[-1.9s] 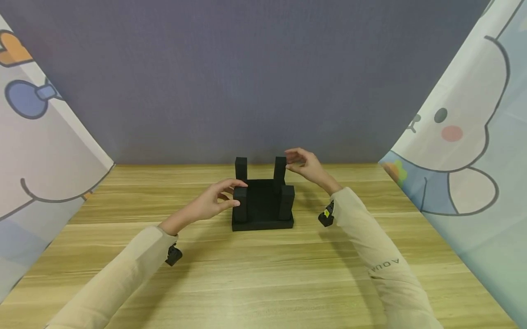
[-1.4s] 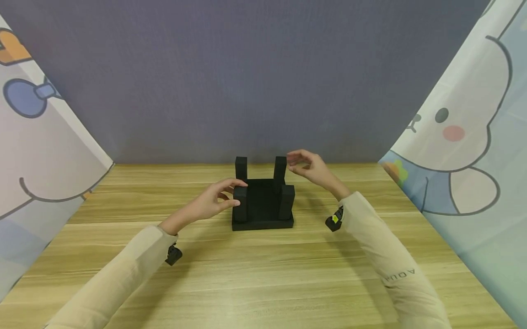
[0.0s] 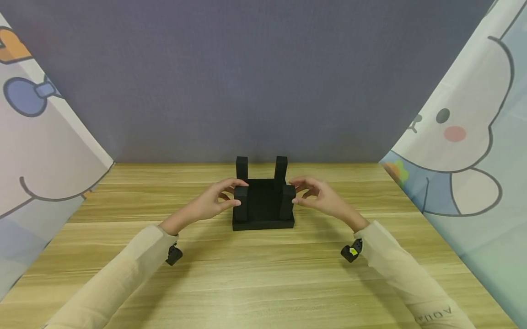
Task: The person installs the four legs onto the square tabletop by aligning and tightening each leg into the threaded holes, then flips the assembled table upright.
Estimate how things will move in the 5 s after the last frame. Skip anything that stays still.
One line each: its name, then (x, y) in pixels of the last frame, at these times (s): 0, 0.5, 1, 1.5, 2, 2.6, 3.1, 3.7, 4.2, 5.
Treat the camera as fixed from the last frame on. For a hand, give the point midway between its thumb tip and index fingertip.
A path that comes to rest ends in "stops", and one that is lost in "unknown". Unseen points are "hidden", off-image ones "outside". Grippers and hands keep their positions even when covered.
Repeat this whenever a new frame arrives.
black table leg: (241, 203) (241, 203) (241, 203) (241, 203) (241, 203) (241, 198) (241, 191) (242, 184) (241, 175) (241, 167)
left hand: (242, 197) (242, 196) (241, 195) (236, 199) (236, 201) (235, 193) (235, 181) (235, 173) (234, 163) (233, 154)
right hand: (292, 194) (292, 202) (290, 204) (289, 203) (289, 204) (291, 198) (294, 186) (295, 177) (293, 169) (293, 164)

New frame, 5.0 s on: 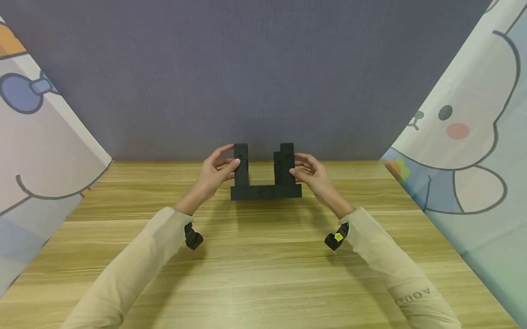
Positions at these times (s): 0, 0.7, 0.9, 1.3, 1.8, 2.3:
black table leg: (241, 164) (241, 157) stops

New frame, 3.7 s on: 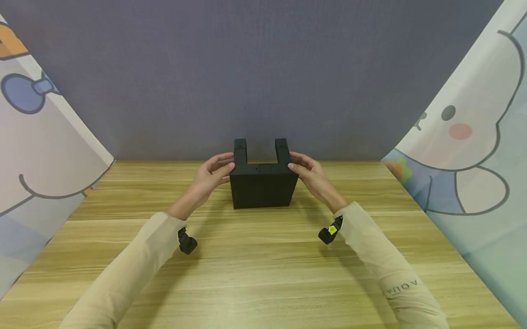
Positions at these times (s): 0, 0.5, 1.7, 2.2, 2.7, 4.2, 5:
left hand: (230, 159) (233, 166) (231, 164) (230, 168) (230, 174) (228, 169) (228, 161)
right hand: (290, 158) (289, 156) (290, 163) (291, 168) (289, 176) (294, 168) (295, 160)

